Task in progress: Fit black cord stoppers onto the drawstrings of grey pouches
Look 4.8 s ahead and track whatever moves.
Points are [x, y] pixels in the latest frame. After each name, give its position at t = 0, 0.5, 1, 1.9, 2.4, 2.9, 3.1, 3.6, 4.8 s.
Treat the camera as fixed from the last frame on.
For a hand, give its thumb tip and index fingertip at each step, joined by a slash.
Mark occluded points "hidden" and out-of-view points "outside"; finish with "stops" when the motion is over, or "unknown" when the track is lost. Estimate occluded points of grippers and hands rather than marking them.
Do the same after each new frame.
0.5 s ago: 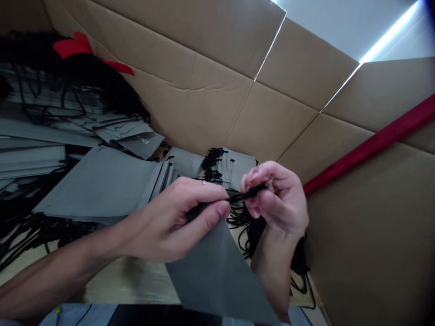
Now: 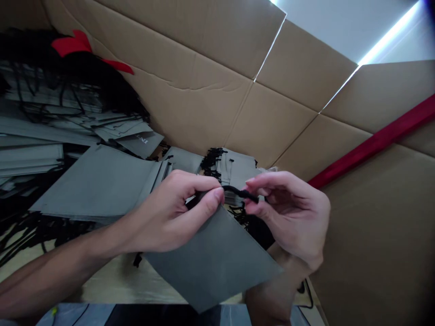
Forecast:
grey drawstring pouch: [211, 254] [213, 235] [207, 235] [210, 224] [213, 225] [196, 261] [205, 260] [226, 240] [212, 267]
left hand: [223, 190]/[201, 216] [216, 195]/[221, 206] [213, 204]/[196, 222] [220, 189]/[220, 187] [226, 192]/[232, 191] [225, 184]/[231, 197] [230, 188]/[235, 195] [223, 203]/[232, 204] [218, 201]/[221, 221]
right hand: [237, 202]/[250, 184] [245, 187]/[232, 183] [240, 179]/[224, 181] [228, 184]/[216, 190] [246, 181]/[241, 180] [232, 200]/[237, 188] [222, 217]/[233, 198] [233, 203]/[235, 200] [241, 193]/[237, 188]

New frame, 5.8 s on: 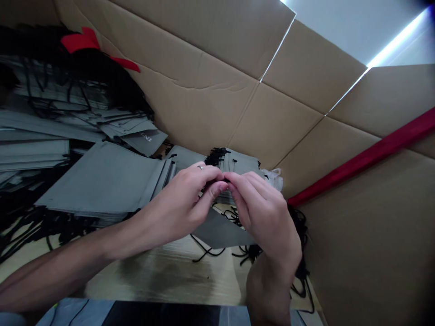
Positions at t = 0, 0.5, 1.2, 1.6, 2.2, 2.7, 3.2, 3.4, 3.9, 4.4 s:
grey drawstring pouch: [219, 228] [212, 225] [211, 250] [206, 249] [185, 265] [193, 266] [186, 271] [184, 271] [195, 262] [195, 267]
left hand: [226, 183]/[220, 199] [215, 178]/[213, 197] [231, 188]/[225, 207] [217, 197]/[214, 211] [220, 205]/[204, 221] [217, 194]/[205, 216] [215, 213]/[197, 235] [217, 223]/[195, 244] [212, 187]/[201, 208] [225, 184]/[224, 202]
right hand: [229, 186]/[220, 182] [219, 179]/[211, 182] [232, 194]/[233, 178] [237, 199]/[234, 195] [240, 212]/[232, 209] [224, 219]/[231, 204] [222, 232]/[238, 214] [226, 234]/[236, 216] [239, 211]/[247, 188] [254, 176]/[255, 182]

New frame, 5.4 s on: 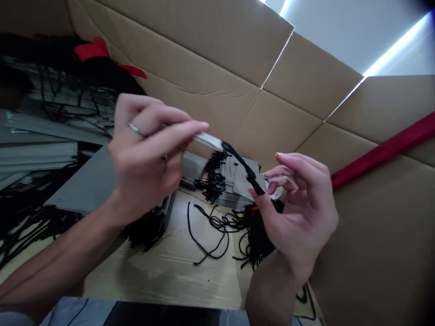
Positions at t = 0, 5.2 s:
grey drawstring pouch: [200, 140] [249, 183]
right hand: [254, 185]/[278, 160] [187, 185]/[190, 178]

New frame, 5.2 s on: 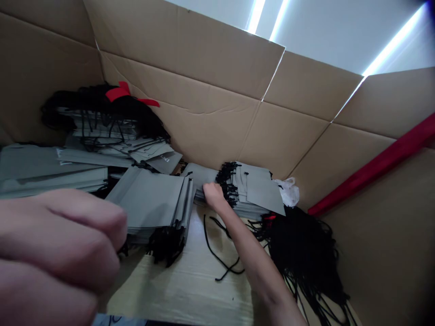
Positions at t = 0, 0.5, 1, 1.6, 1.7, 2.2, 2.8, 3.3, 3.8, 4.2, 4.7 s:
grey INTEX drawstring pouch: [201, 177] [201, 177] [225, 156] [232, 237] [232, 233] [235, 237] [237, 235] [237, 229] [232, 245] [233, 242] [237, 243]
right hand: [200, 198]/[203, 191] [202, 200]/[205, 192] [246, 156]/[241, 157] [245, 196]/[244, 196] [239, 198]/[251, 188] [244, 200]/[254, 196] [252, 196]/[251, 196] [251, 198]/[251, 196] [248, 206]/[245, 208] [250, 203]/[245, 208] [248, 214]/[244, 214]

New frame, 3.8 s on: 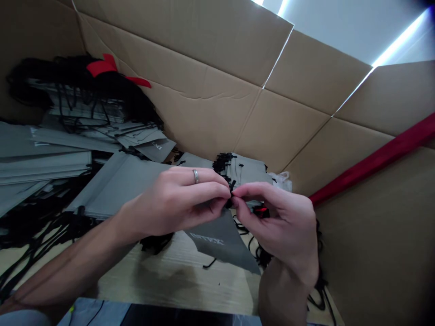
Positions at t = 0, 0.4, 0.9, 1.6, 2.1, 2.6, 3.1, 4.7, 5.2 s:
grey INTEX drawstring pouch: [219, 237] [220, 234] [224, 235] [222, 222] [216, 241] [229, 221] [230, 223] [221, 229] [219, 239]
left hand: [224, 198]/[227, 200] [224, 199]/[227, 200] [224, 202]/[224, 208] [223, 205]/[226, 194] [230, 200]/[229, 202] [233, 211]/[228, 204] [240, 207]/[245, 201] [221, 202]/[226, 217] [222, 204]/[225, 220]
right hand: [238, 198]/[234, 200] [240, 195]/[234, 200] [238, 206]/[232, 206] [241, 192]/[232, 197] [244, 196]/[241, 200] [244, 199]/[241, 204] [253, 192]/[254, 193] [246, 198]/[247, 198] [253, 189]/[254, 195]

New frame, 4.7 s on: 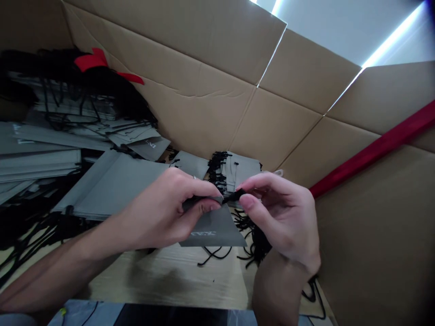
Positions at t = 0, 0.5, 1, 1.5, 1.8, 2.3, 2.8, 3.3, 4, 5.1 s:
grey INTEX drawstring pouch: [214, 226] [212, 236] [209, 239] [209, 235] [211, 234] [208, 241] [187, 283] [212, 239] [213, 237] [222, 264]
left hand: [213, 200]/[218, 214] [214, 202]/[217, 217] [211, 204]/[217, 220] [212, 200]/[215, 216] [213, 200]/[216, 213] [210, 203]/[214, 222] [212, 234]/[216, 254] [211, 211]/[206, 228] [215, 201]/[220, 207] [234, 218]/[209, 236]
right hand: [238, 195]/[238, 196] [245, 187]/[245, 193] [230, 205]/[235, 202] [227, 203]/[236, 190] [233, 187]/[240, 192] [222, 221]/[229, 196] [228, 247]/[236, 236] [235, 216]/[242, 181] [227, 207]/[224, 201] [239, 206]/[243, 200]

